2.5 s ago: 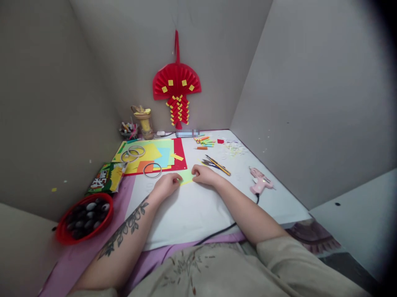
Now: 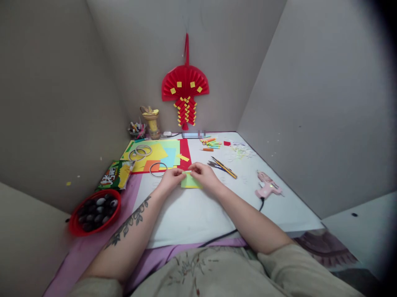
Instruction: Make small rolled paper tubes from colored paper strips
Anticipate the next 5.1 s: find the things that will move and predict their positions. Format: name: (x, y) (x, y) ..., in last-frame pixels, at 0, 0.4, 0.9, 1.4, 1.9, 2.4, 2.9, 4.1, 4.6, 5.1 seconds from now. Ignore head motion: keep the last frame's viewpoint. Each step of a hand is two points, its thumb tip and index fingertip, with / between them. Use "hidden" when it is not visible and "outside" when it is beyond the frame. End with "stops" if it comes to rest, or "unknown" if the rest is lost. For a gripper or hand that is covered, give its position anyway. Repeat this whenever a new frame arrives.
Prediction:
light green paper square with yellow edging: (190, 181) (190, 181) (190, 182) (191, 182) (191, 181) (188, 172) (189, 170) (189, 178) stops
left hand: (186, 175)/(184, 177) (188, 175)/(186, 177) (190, 176)/(188, 177) (191, 176)/(188, 178) (190, 175)/(188, 178) (183, 168)/(181, 170) (183, 167)/(182, 169) (188, 172)/(186, 170) stops
right hand: (192, 173)/(189, 171) (194, 173)/(194, 170) (193, 174)/(193, 171) (193, 174)/(193, 171) (193, 174)/(193, 171) (195, 169)/(196, 164) (193, 167)/(195, 166) (194, 174)/(194, 173) (188, 174)/(187, 174) (189, 171)/(189, 172)

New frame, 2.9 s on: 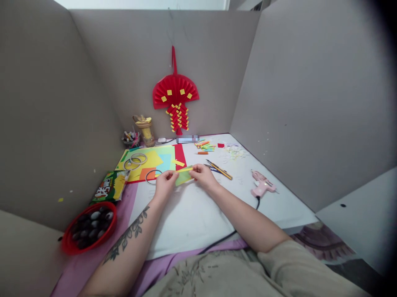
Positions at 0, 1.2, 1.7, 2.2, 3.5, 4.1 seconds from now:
light green paper square with yellow edging: (184, 176) (185, 183) (185, 187) (185, 184) (194, 188) (192, 186)
left hand: (179, 173)/(178, 175) (184, 177)/(182, 176) (184, 177)/(184, 177) (184, 176)/(185, 176) (190, 181)/(193, 174) (189, 180)/(191, 173)
right hand: (189, 172)/(191, 171) (190, 179)/(190, 178) (184, 180)/(183, 179) (184, 177)/(185, 177) (188, 178)/(188, 180) (188, 174)/(187, 178)

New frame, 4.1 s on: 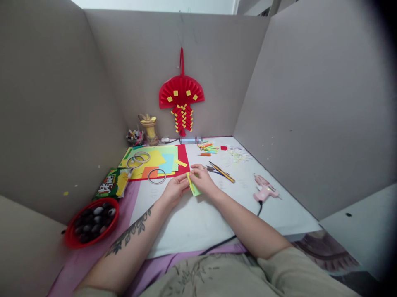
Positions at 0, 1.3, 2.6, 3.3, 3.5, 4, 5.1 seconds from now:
light green paper square with yellow edging: (194, 186) (195, 188) (196, 189) (190, 183) (188, 182) (184, 171) (189, 181)
left hand: (192, 180)/(194, 173) (195, 182)/(194, 173) (195, 182)/(195, 174) (187, 178)/(186, 181) (182, 176)/(182, 179) (178, 173)/(178, 175) (181, 187)/(184, 185)
right hand: (190, 175)/(190, 178) (191, 175)/(191, 178) (192, 176)/(192, 178) (188, 180)/(187, 182) (188, 180)/(187, 182) (187, 180)/(188, 181) (195, 182)/(195, 183)

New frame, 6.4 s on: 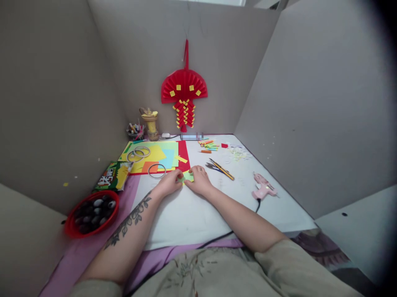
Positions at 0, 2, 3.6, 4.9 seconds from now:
left hand: (179, 184)/(182, 178) (186, 180)/(187, 181) stops
right hand: (187, 180)/(190, 172) (111, 209)/(115, 205) (95, 223)/(89, 227) (108, 210)/(109, 210)

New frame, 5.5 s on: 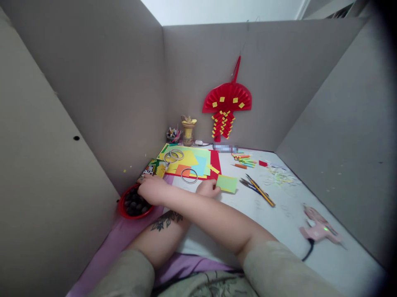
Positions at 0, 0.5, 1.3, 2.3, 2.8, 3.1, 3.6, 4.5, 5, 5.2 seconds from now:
light green paper square with yellow edging: (227, 184) (227, 184) (228, 185) (219, 178) (220, 169) (225, 173) (229, 173) (225, 184) (218, 184) (217, 185)
right hand: (144, 192)/(143, 195) (147, 198)/(144, 195) (148, 198)/(151, 199) (218, 175)/(218, 173) (227, 178)/(229, 177) (226, 178)/(227, 177) (234, 177)/(234, 178) (228, 181)/(231, 173) (259, 164)/(262, 165) (247, 158)/(245, 162)

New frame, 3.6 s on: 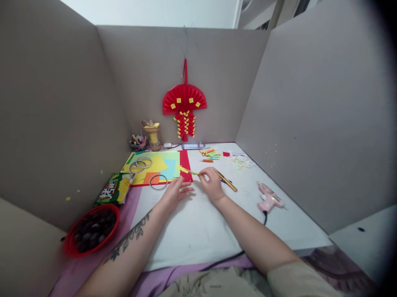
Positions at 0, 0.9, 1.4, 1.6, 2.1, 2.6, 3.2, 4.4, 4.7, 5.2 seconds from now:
light green paper square with yellow edging: (194, 173) (192, 184) (188, 185) (187, 186) (190, 190) (190, 190) (182, 176) (181, 174) (181, 175) (184, 176)
orange rolled paper tube: (208, 161) (208, 161) (208, 161) (208, 161) hidden hidden (188, 187) (187, 181) (187, 183) (189, 185)
left hand: (185, 177)/(185, 180) (191, 190)/(189, 174) (184, 192)/(186, 179) (184, 194)/(186, 180) (187, 192)/(191, 185) (187, 193)/(190, 184) (182, 179)/(182, 172) (185, 182)/(184, 176) (185, 183)/(185, 177) (187, 184)/(187, 179)
right hand: (200, 176)/(200, 176) (195, 181)/(198, 172) (219, 159)/(222, 158) (209, 155)/(209, 158) (192, 164)/(188, 162) (203, 159)/(200, 159) (194, 178)/(194, 177) (196, 178)/(199, 171) (200, 178)/(199, 176) (195, 187)/(191, 181)

